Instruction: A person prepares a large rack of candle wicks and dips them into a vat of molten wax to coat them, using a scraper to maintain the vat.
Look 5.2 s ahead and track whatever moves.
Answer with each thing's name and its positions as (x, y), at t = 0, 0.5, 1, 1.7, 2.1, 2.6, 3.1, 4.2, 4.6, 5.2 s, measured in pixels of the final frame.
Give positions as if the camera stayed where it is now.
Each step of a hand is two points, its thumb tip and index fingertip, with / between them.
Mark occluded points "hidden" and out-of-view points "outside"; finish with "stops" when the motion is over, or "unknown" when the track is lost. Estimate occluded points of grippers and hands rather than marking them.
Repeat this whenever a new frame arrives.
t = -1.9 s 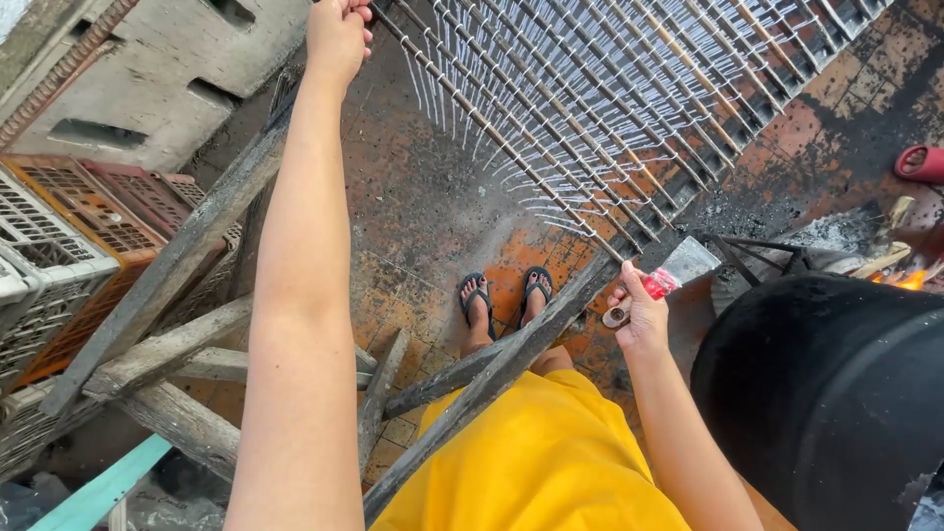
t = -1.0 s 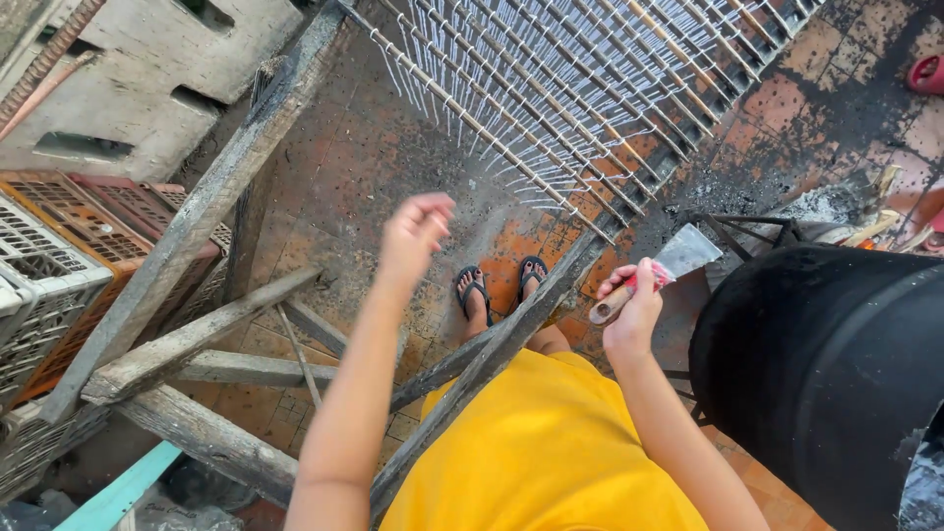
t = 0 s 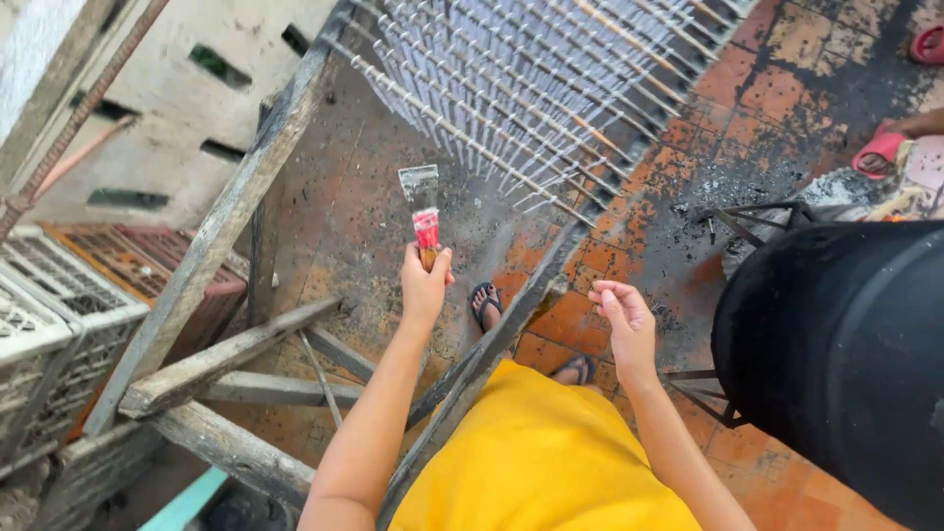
red-handled metal scraper: (425, 224) (774, 405) outside outside (816, 517) outside (835, 504) outside outside outside
left hand: (448, 251)/(440, 252) (764, 441)/(752, 434) outside (914, 522)/(895, 529) (825, 524)/(802, 529) outside (816, 508)/(832, 502) outside outside outside
right hand: (609, 293)/(598, 286) (772, 501)/(763, 485) outside outside outside/(840, 513) outside (849, 509)/(864, 500) outside outside outside

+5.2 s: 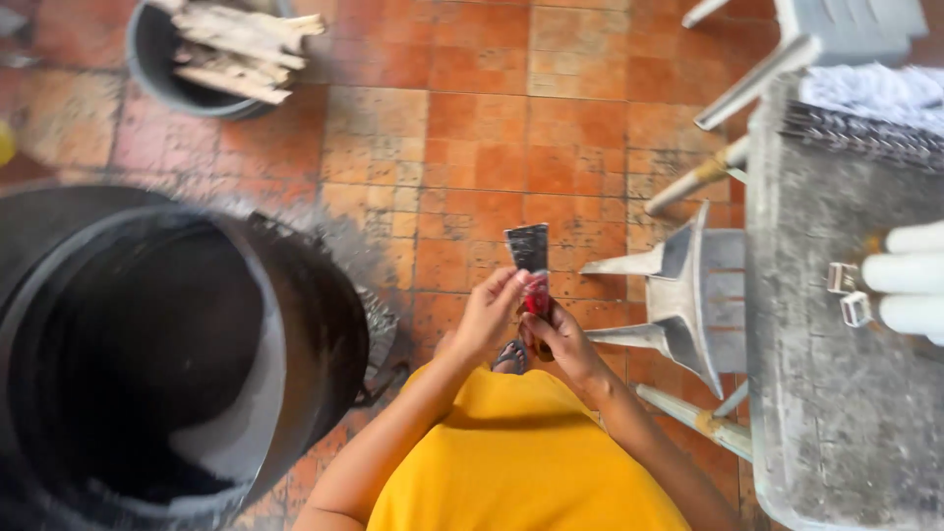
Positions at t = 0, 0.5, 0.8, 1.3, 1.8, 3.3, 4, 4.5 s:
red-handled metal scraper: (534, 288) (615, 43) outside outside outside (905, 61) (819, 81) (800, 78)
left hand: (526, 274)/(532, 277) (607, 42)/(599, 56) outside outside outside outside/(931, 68) outside outside
right hand: (528, 315)/(528, 319) (605, 69)/(613, 69) outside outside outside (926, 62)/(906, 51) (837, 91)/(825, 92) (817, 93)/(807, 91)

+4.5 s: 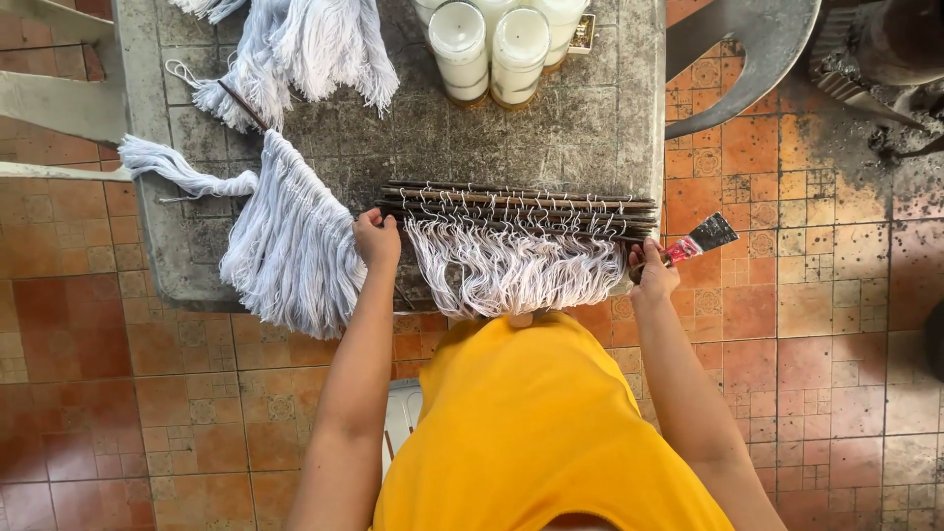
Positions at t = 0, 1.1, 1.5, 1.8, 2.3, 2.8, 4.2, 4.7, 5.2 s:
red-handled metal scraper: (684, 248) (696, 236) (684, 218) (680, 211) (685, 217) (683, 269) outside outside outside
thin rod with loose white wicks: (513, 229) (515, 223) (512, 220) (511, 219) (515, 220) (514, 262) outside outside outside
thin rod with loose white wicks: (513, 233) (515, 229) (512, 225) (511, 225) (515, 224) (514, 267) outside outside outside
left hand: (388, 219)/(378, 216) (382, 207)/(370, 201) (381, 206)/(368, 199) (380, 208)/(369, 200) (382, 206)/(370, 200) (382, 241)/(372, 247) outside/(940, 284) outside outside
right hand: (646, 241)/(651, 244) (662, 233)/(667, 236) (649, 224)/(657, 222) (644, 218)/(657, 215) (650, 220)/(657, 221) (653, 271)/(657, 277) outside outside outside

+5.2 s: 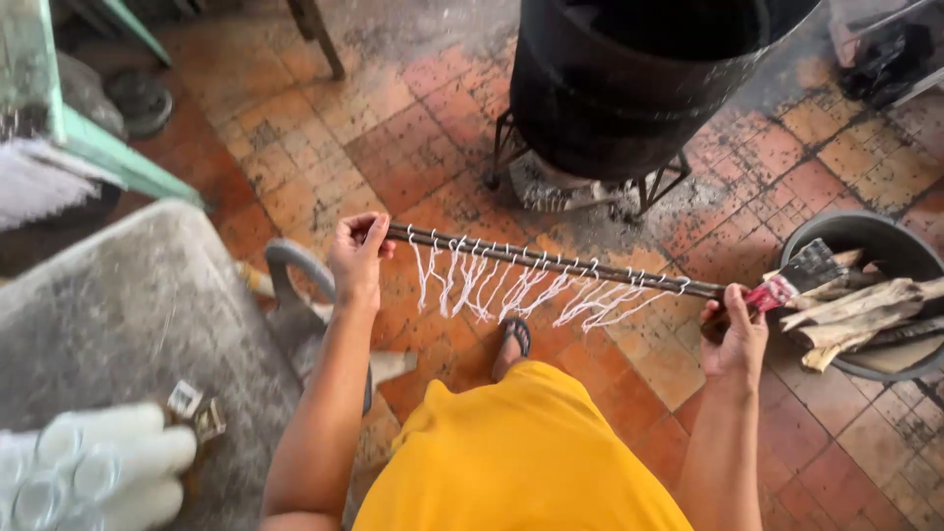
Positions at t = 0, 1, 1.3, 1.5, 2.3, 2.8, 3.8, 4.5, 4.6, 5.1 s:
red-handled metal scraper: (771, 292) outside outside outside outside (809, 19) (798, 45) outside outside (713, 15)
thin rod with loose white wicks: (549, 260) outside outside outside outside outside outside outside outside outside
thin rod with loose white wicks: (547, 265) outside outside outside outside outside (647, 0) outside outside (640, 6)
left hand: (382, 217)/(373, 220) outside outside outside outside outside outside (644, 4)/outside (650, 5)/(665, 2) (665, 7)/(672, 10)
right hand: (731, 286)/(738, 291) outside outside outside outside (779, 16)/(784, 23) (774, 41)/(778, 48) outside outside/(696, 2) (691, 9)/(688, 23)

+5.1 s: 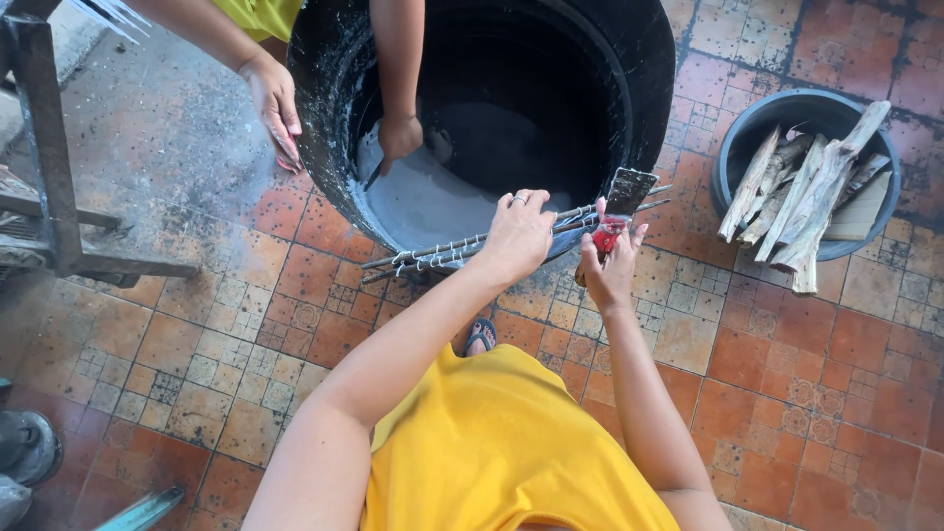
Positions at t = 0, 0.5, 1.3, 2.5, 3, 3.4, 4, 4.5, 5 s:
red-handled metal scraper: (611, 230) (611, 224) (609, 226) (604, 228) (606, 221) (594, 236) (551, 248) (548, 234) (524, 50)
thin rod with loose white wicks: (516, 229) (517, 231) (515, 228) (520, 230) (520, 229) (516, 235) (519, 233) (504, 211) (474, 31)
left hand: (546, 231)/(552, 220) (556, 227)/(582, 213) (526, 218)/(544, 211) (538, 214)/(546, 205) (502, 230)/(497, 221) (436, 241)/(435, 235) (488, 242)/(487, 236) (479, 221)/(477, 217) (453, 39)/(453, 37)
right hand: (582, 236)/(584, 242) (587, 235)/(586, 225) (583, 236)/(590, 250) (583, 235)/(589, 252) (583, 232)/(590, 248) (573, 246)/(577, 259) (534, 267)/(544, 281) (525, 243)/(533, 260) (515, 66)/(518, 51)

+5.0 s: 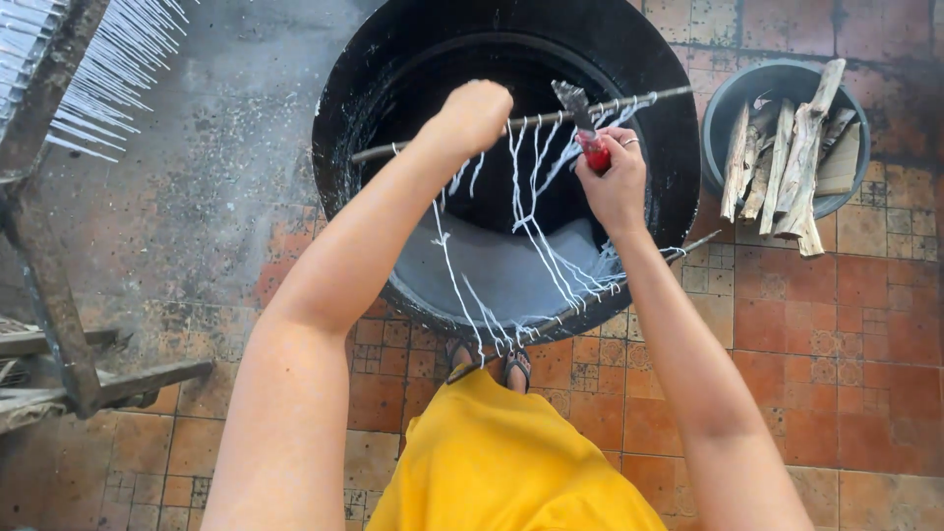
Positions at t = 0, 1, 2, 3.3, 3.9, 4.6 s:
red-handled metal scraper: (588, 140) (586, 139) (549, 149) (541, 154) (529, 154) (521, 149)
thin rod with loose white wicks: (524, 122) (508, 78) (526, 162) (512, 165) (499, 164) (494, 156)
left hand: (493, 126)/(492, 124) (477, 81)/(475, 78) (496, 172)/(496, 165) (489, 171)/(488, 166) (482, 166)/(483, 163) (474, 160)/(472, 160)
right hand: (582, 156)/(582, 141) (566, 138)/(584, 165) (557, 161)/(555, 156) (548, 168)/(548, 158) (535, 162)/(535, 157) (527, 156)/(529, 153)

